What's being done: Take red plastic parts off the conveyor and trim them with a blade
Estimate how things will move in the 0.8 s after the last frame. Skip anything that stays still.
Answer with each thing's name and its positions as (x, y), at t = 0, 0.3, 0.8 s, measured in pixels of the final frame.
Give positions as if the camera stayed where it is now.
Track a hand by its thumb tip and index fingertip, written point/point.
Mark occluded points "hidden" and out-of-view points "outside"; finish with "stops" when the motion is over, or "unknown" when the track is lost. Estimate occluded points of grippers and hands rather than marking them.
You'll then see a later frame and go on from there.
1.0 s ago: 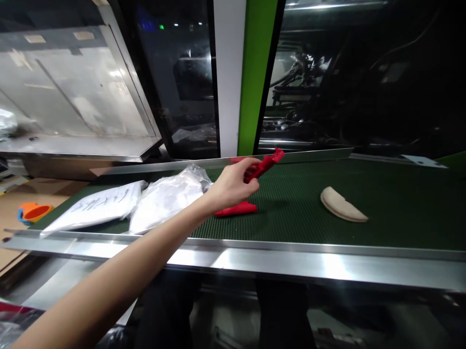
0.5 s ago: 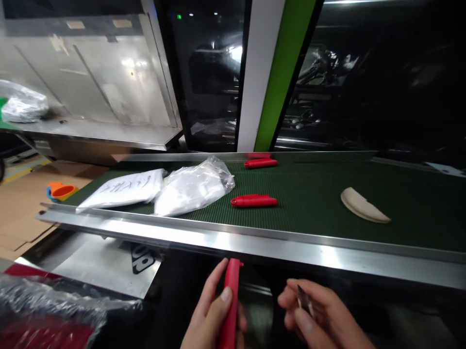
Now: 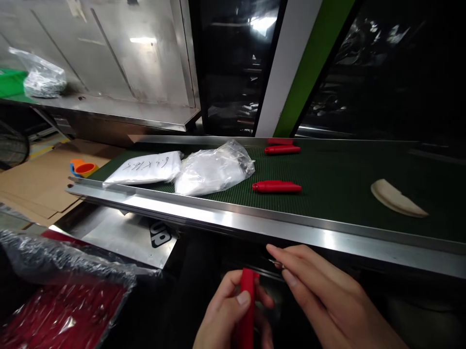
trimming knife with cream handle: (280, 266) (259, 272) (258, 273)
left hand: (250, 289)/(260, 291) (242, 286)/(258, 294) (238, 284)/(259, 293)
right hand: (293, 275)/(267, 255) (286, 285)/(259, 271) (290, 292)/(262, 274)

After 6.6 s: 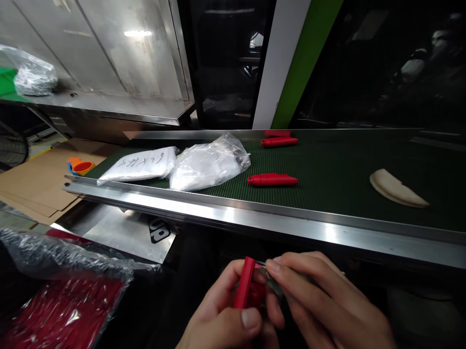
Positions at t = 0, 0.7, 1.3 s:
red plastic part: (248, 289) (252, 307) (253, 304)
trimming knife with cream handle: (268, 266) (295, 267) (296, 268)
left hand: (261, 316)/(268, 282) (241, 299)/(272, 302) (240, 299)/(270, 301)

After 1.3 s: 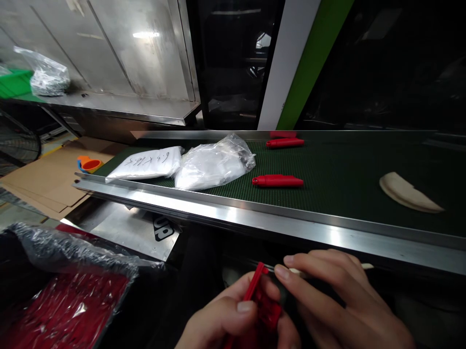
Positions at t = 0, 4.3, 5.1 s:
red plastic part: (259, 304) (163, 255) (203, 244)
trimming knife with cream handle: (302, 270) hidden (303, 200)
left hand: (246, 298)/(276, 302) (176, 251)/(178, 232) (221, 238)/(212, 242)
right hand: (306, 289)/(277, 276) (229, 163)/(228, 165) (240, 247)/(234, 251)

